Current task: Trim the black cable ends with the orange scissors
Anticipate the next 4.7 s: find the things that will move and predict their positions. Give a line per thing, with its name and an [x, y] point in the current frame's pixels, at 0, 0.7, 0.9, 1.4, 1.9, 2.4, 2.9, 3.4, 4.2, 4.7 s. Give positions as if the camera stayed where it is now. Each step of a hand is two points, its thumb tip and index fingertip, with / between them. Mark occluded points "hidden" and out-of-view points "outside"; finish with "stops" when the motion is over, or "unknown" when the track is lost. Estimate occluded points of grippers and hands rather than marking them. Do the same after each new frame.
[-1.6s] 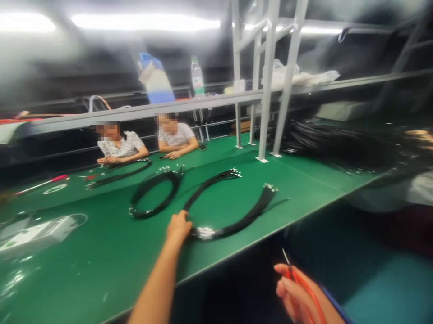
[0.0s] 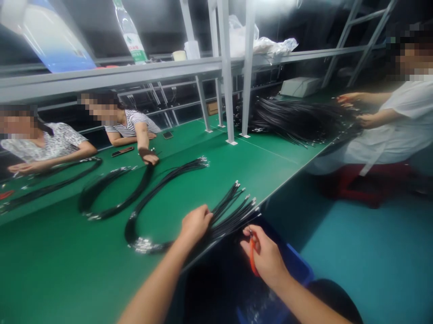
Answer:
orange scissors: [253, 252] [261, 228] [260, 226] [273, 241] [226, 241] [239, 238] [296, 258] [293, 255] [312, 269] [330, 282]
bundle of black cables: [202, 236] [220, 230] [218, 227] [212, 229] [209, 233] [216, 228] [221, 219] [226, 218] stops
single black cable: hidden hidden hidden hidden hidden hidden [228, 231] [232, 227] [233, 291] [215, 279]
left hand: [270, 215]/[269, 218] [293, 214]/[292, 211] [287, 206]/[286, 203] [299, 233]/[292, 208] [206, 225]/[194, 222] [221, 212]/[211, 208] [305, 236]/[304, 242] [313, 238]/[317, 238] [355, 276]/[353, 265] [346, 270]/[354, 269]
right hand: [307, 244]/[310, 233] [309, 219]/[311, 221] [308, 217]/[310, 220] [320, 229]/[324, 229] [280, 246]/[277, 234] [293, 239]/[291, 228] [347, 253]/[350, 247] [346, 254]/[349, 248] unknown

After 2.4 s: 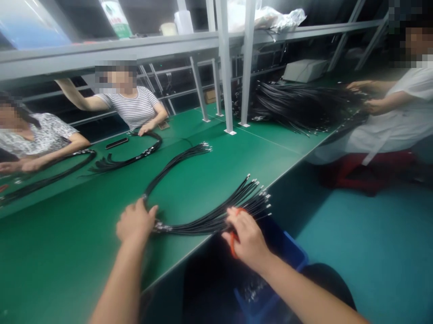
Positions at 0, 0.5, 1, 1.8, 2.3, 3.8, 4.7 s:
orange scissors: [234, 231] [293, 249] [290, 246] [310, 260] [328, 274] [292, 237] [286, 239]
bundle of black cables: [211, 221] [217, 212] [222, 211] stops
single black cable: hidden [224, 224] [227, 220] [230, 283] [209, 276] [236, 242] [227, 243]
left hand: [216, 205]/[206, 201] [303, 227]/[301, 233] [311, 229]/[315, 229] [353, 267]/[351, 256] [345, 263]/[353, 262] [334, 249]/[336, 256] [334, 237]/[332, 239]
right hand: [290, 231]/[289, 221] [345, 244]/[347, 237] [343, 244]/[346, 238] unknown

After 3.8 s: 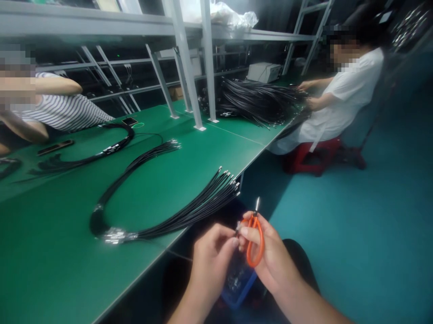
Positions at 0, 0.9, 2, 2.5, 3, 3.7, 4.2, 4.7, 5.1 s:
orange scissors: [255, 236] [247, 240] [244, 240] [245, 239] [244, 235] [235, 241] [248, 266] [245, 264] [242, 262]
single black cable: [183, 257] [163, 263] [151, 269] [148, 268] [149, 266] [149, 264] [153, 252] [164, 246] [166, 247]
left hand: [297, 239]/[299, 245] [294, 227]/[293, 229] [293, 226]/[292, 234] [280, 232]/[290, 222] [292, 234]/[289, 238] [290, 234]/[285, 240] [280, 225]/[278, 224] [284, 228]/[284, 230] [285, 229]/[285, 231]
right hand: [304, 228]/[308, 218] [297, 229]/[301, 217] [297, 228]/[301, 217] [297, 226]/[303, 215] [296, 220]/[303, 211] [289, 226]/[292, 220] [294, 266]/[293, 233] [282, 246]/[291, 245] [281, 247]/[291, 244]

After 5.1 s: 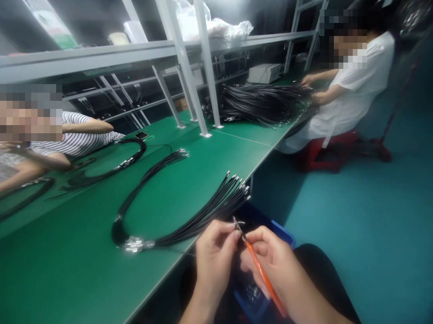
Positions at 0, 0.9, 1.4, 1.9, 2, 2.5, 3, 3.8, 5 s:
orange scissors: [259, 267] [266, 271] [275, 250] [268, 235] [270, 237] [303, 244] [297, 233] [288, 230] [272, 238]
single black cable: [190, 254] [191, 253] [197, 253] [203, 252] [201, 255] [201, 275] [199, 253] hidden hidden
single black cable: hidden hidden hidden hidden hidden hidden [207, 230] [219, 241] [191, 254]
left hand: [298, 234]/[299, 236] [298, 233]/[298, 235] [301, 232]/[303, 235] [306, 232]/[308, 238] [304, 231]/[305, 239] [314, 246]/[316, 248] [283, 221]/[289, 221] [321, 232]/[322, 238] [303, 222]/[302, 226]
right hand: [296, 252]/[305, 249] [302, 255]/[309, 253] [313, 243]/[325, 229] [312, 225]/[324, 214] [315, 228]/[325, 215] [339, 222]/[343, 216] [339, 219]/[345, 211] [329, 221]/[339, 212] [312, 223]/[316, 215]

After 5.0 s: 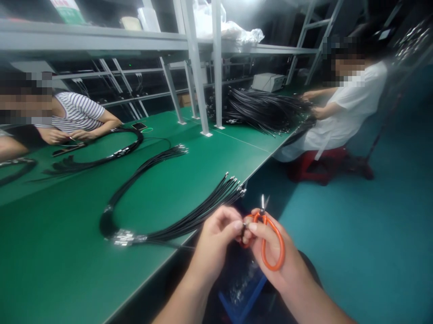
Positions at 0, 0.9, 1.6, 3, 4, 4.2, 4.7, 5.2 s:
orange scissors: [269, 236] [260, 225] [251, 229] [259, 253] [261, 256] [273, 248] [267, 227] [268, 232]
single black cable: [186, 247] [184, 243] [182, 243] [190, 235] [191, 233] [191, 234] [195, 239] [194, 245]
left hand: [302, 222]/[301, 227] [302, 229]/[301, 235] [297, 227]/[294, 232] [295, 226]/[295, 227] [293, 225]/[296, 227] [293, 226]/[296, 227] [299, 229]/[304, 230] [301, 229]/[302, 237]
right hand: [311, 224]/[314, 217] [306, 214]/[312, 207] [306, 227]/[312, 218] [292, 242]/[299, 244] [294, 254]/[302, 250] [307, 238]/[315, 233] [308, 215]/[318, 211] [310, 223]/[321, 211]

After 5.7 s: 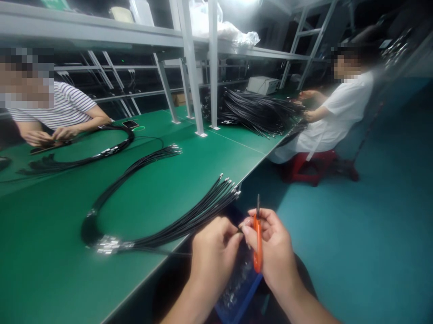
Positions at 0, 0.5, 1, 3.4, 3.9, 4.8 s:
orange scissors: [258, 237] [280, 261] [269, 254] [279, 263] [268, 233] [253, 244]
single black cable: [180, 254] [171, 257] [170, 256] [150, 293] [189, 251] [172, 258]
left hand: [298, 234]/[296, 245] [297, 234]/[289, 240] [297, 236]/[291, 241] [308, 234]/[313, 226] [310, 236]/[307, 242] [299, 229]/[300, 237]
right hand: [302, 227]/[312, 215] [326, 262]/[311, 253] [315, 254]/[302, 250] [322, 234]/[318, 225] [314, 222]/[322, 212] [304, 231]/[310, 221]

